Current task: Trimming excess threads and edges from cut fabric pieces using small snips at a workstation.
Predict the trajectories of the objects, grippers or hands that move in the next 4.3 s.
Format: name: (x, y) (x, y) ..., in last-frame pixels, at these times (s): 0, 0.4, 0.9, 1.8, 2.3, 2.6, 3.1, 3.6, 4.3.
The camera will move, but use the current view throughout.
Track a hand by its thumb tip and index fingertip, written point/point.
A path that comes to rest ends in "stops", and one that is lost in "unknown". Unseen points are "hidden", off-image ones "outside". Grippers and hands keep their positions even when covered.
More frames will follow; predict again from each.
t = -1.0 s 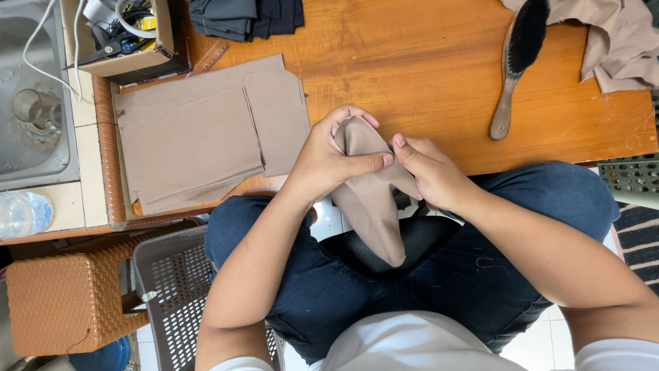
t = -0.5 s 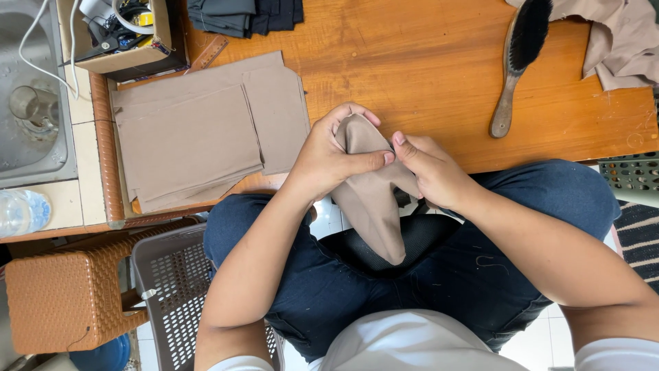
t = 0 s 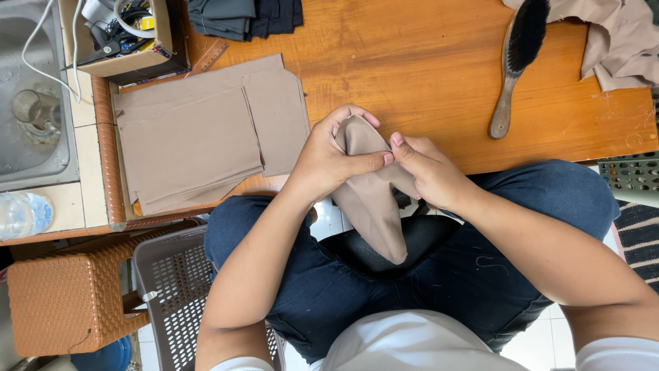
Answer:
right hand: (397, 135)/(394, 171) (395, 133)/(390, 170) (394, 134)/(389, 171) (389, 123)/(384, 168) (400, 133)/(395, 169) (400, 132)/(393, 169) (395, 129)/(390, 163) (402, 128)/(395, 165) (403, 131)/(396, 168)

